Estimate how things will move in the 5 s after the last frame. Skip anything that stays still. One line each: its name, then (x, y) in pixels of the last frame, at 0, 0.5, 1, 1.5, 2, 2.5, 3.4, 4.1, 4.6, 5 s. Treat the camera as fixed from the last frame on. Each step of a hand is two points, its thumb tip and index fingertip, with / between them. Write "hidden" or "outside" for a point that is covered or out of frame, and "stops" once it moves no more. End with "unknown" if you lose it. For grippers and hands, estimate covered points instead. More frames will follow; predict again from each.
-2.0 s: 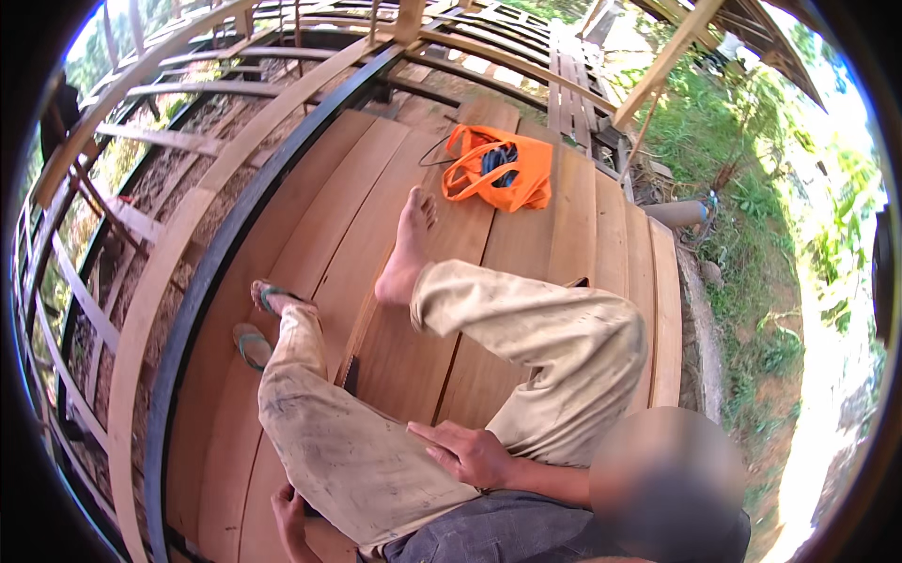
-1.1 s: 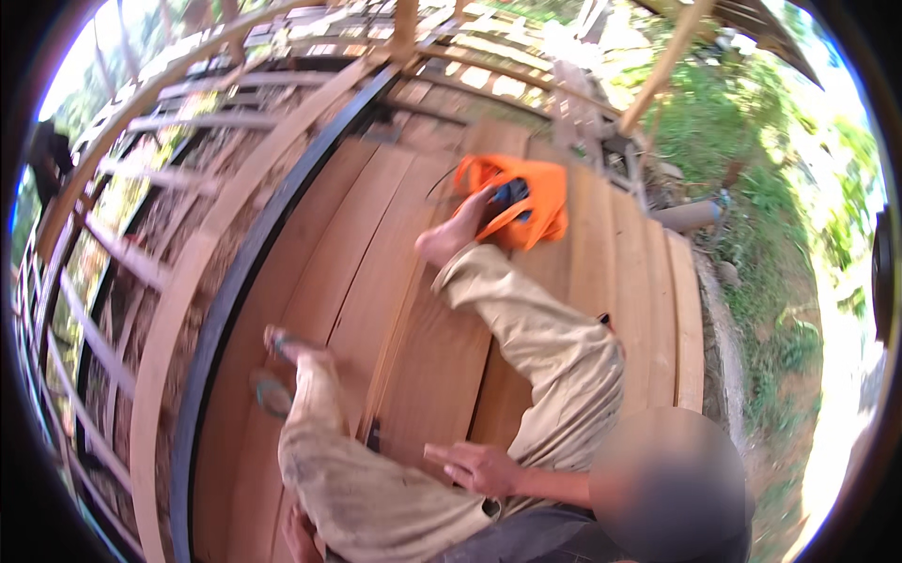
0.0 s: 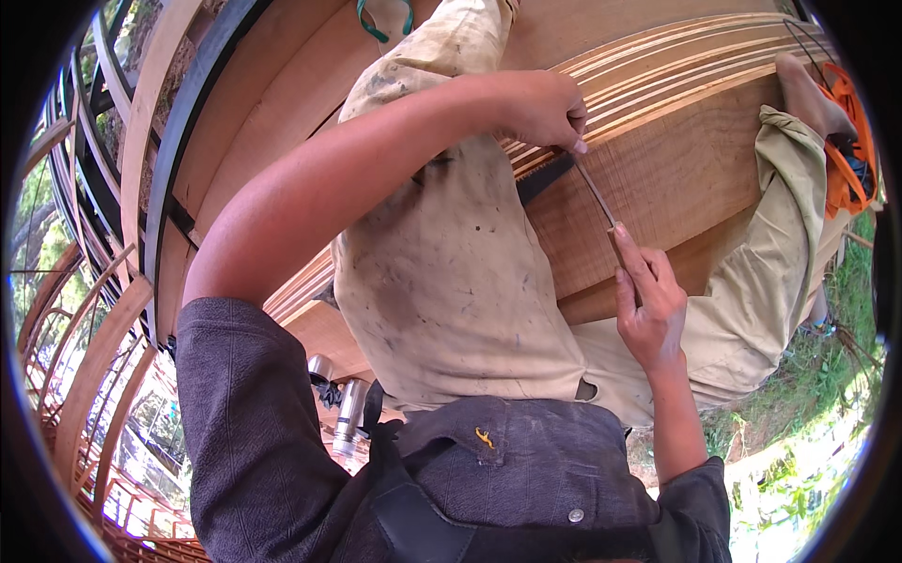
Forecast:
metal file with wooden handle: (610, 222) (610, 208) (611, 195) (619, 215) (606, 186) (619, 214) (602, 176) (606, 206) (612, 205) (613, 217)
left hand: (581, 152)/(558, 147) (562, 144)/(544, 134) (572, 129)/(549, 120) (579, 153)/(559, 142) (556, 121)/(538, 112) (574, 155)/(556, 143) (556, 114)/(538, 106) (562, 145)/(549, 131) (566, 146)/(551, 134) (568, 161)/(556, 144)
right hand: (623, 272)/(619, 229) (622, 263)/(610, 215) (625, 246)/(617, 203) (631, 265)/(620, 221) (623, 242)/(613, 194) (631, 264)/(623, 221) (614, 232)/(606, 185) (620, 260)/(606, 213) (625, 255)/(614, 213) (625, 266)/(615, 226)

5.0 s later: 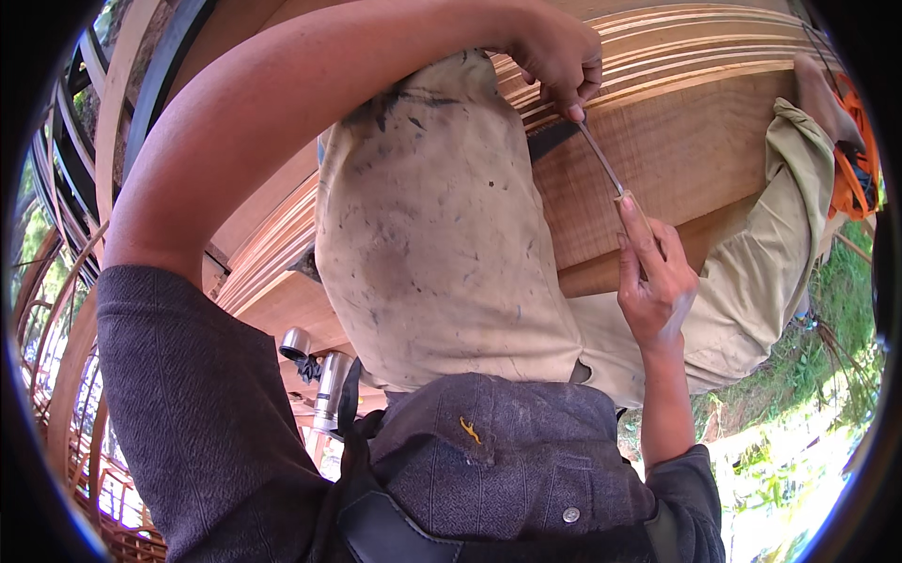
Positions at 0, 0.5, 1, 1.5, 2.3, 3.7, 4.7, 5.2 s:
metal file with wooden handle: (619, 189) (602, 137) (620, 185) (611, 139) (615, 185) (613, 179) (614, 176) (616, 188)
left hand: (572, 125)/(560, 107) (548, 68)/(529, 57) (573, 121)/(557, 106) (561, 66)/(544, 58) (565, 107)/(550, 95) (562, 112)/(549, 96) (563, 105)/(550, 91) (569, 118)/(559, 107)
right hand: (627, 241)/(622, 198) (614, 201)/(608, 146) (629, 238)/(626, 195) (619, 195)/(617, 147) (623, 240)/(623, 195) (622, 233)/(617, 190) (623, 229)/(619, 186) (624, 240)/(622, 197)

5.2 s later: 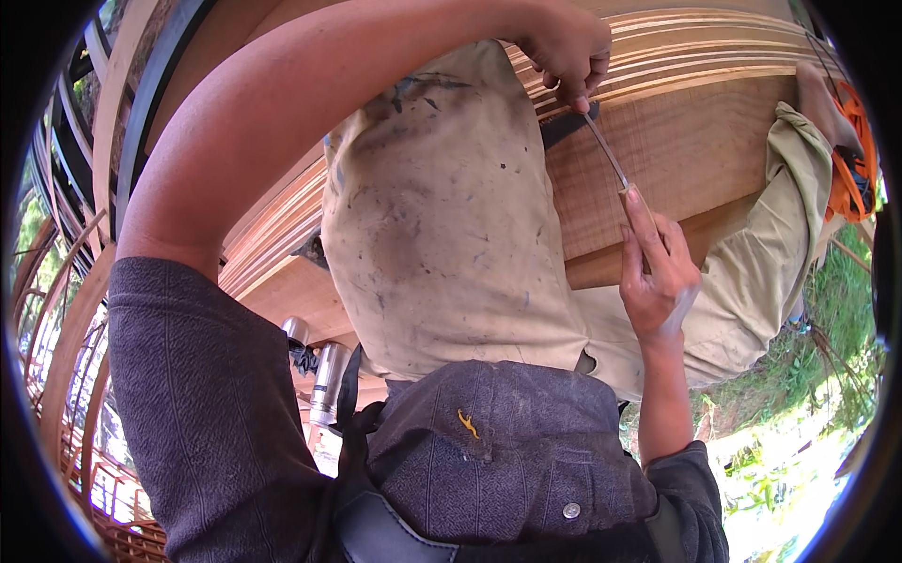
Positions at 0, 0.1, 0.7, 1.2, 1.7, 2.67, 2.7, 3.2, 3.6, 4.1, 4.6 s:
metal file with wooden handle: (623, 182) (624, 184) (605, 157) (615, 180) (607, 156) (603, 132) (605, 143) (615, 178) (598, 121) (609, 181) (586, 130)
left hand: (578, 112)/(568, 101) (579, 116)/(568, 103) (555, 90)/(546, 80) (559, 105)/(550, 89) (559, 92)/(549, 78) (549, 62)/(536, 51) (554, 71)/(540, 59) (562, 108)/(555, 91) (535, 51)/(520, 36) (555, 109)/(548, 96) (527, 66)/(517, 53)
right hand: (628, 233)/(629, 189) (628, 235)/(628, 192) (618, 213)/(612, 167) (623, 231)/(620, 187) (619, 210)/(614, 166) (616, 190)/(613, 145) (617, 199)/(613, 154) (626, 228)/(622, 186) (610, 176)/(606, 126) (618, 235)/(615, 191) (603, 189)/(591, 141)

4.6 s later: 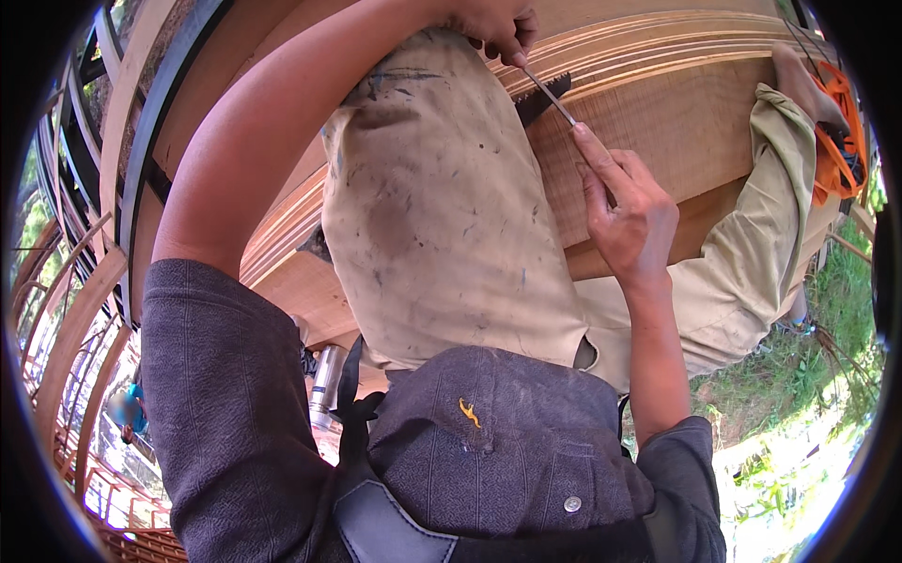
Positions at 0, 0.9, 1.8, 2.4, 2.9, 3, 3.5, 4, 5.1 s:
metal file with wooden handle: (572, 122) (647, 170) (596, 175) (556, 112) (599, 165) (599, 170) (564, 115) (591, 172) (591, 173)
left hand: (516, 68)/(508, 57) (571, 109)/(560, 90) (556, 100)/(543, 99) (508, 67)/(501, 60) (549, 103)/(540, 96) (546, 107)/(537, 100) (508, 67)/(499, 61) (540, 108)/(535, 99) (538, 111)/(538, 99)
right hand: (591, 176)/(576, 128) (642, 207)/(656, 172) (602, 220)/(603, 179) (578, 165)/(560, 116) (609, 212)/(605, 169) (608, 216)/(604, 174) (581, 166)/(567, 116) (599, 220)/(596, 176) (599, 222)/(595, 177)

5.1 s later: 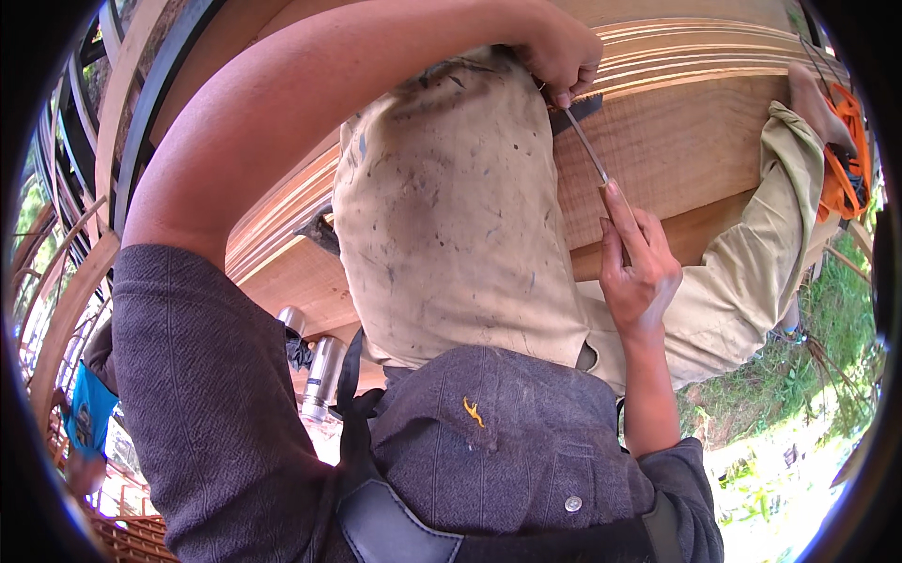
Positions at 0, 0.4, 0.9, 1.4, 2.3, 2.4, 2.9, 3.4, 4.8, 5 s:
metal file with wooden handle: (603, 177) (578, 120) (604, 171) (588, 118) (562, 109) (576, 102) (593, 186) (602, 178) stops
left hand: (553, 109)/(553, 98) (519, 56)/(518, 47) (549, 103)/(547, 93) (523, 57)/(523, 46) (511, 52)/(510, 41) (510, 40)/(506, 31) (573, 84)/(550, 84) (603, 75)/(566, 90) (590, 89)/(570, 82) (589, 96)/(568, 88)
right hand: (608, 226)/(609, 182) (594, 177)/(584, 126) (610, 221)/(611, 178) (602, 171)/(593, 123) (580, 162)/(566, 112) (589, 158)/(582, 108) (592, 241)/(609, 188) (597, 232)/(620, 180) stops

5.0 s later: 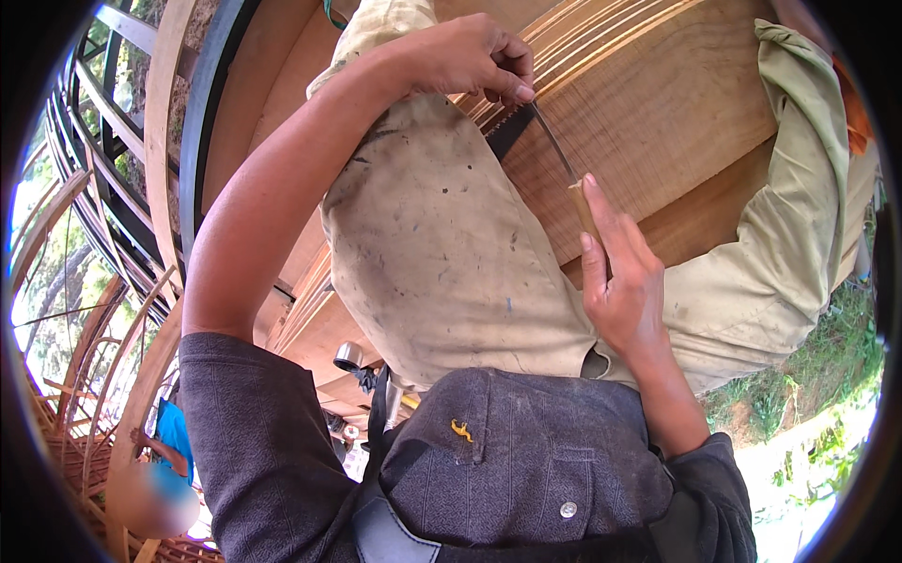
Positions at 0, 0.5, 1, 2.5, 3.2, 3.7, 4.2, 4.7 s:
metal file with wooden handle: (572, 177) (531, 117) (570, 174) (533, 118) (566, 175) (560, 161) (558, 170) (572, 181)
left hand: (535, 99)/(514, 98) (485, 49)/(469, 49) (528, 96)/(510, 93) (486, 57)/(473, 58) (521, 95)/(507, 92) (512, 84)/(504, 82) (510, 94)/(496, 89) (524, 102)/(511, 99)
right hand: (587, 238)/(588, 176) (548, 177)/(544, 113) (583, 235)/(584, 174) (556, 180)/(547, 113) (577, 240)/(580, 175) (582, 222)/(572, 155) (571, 233)/(572, 169) (589, 241)/(587, 176)

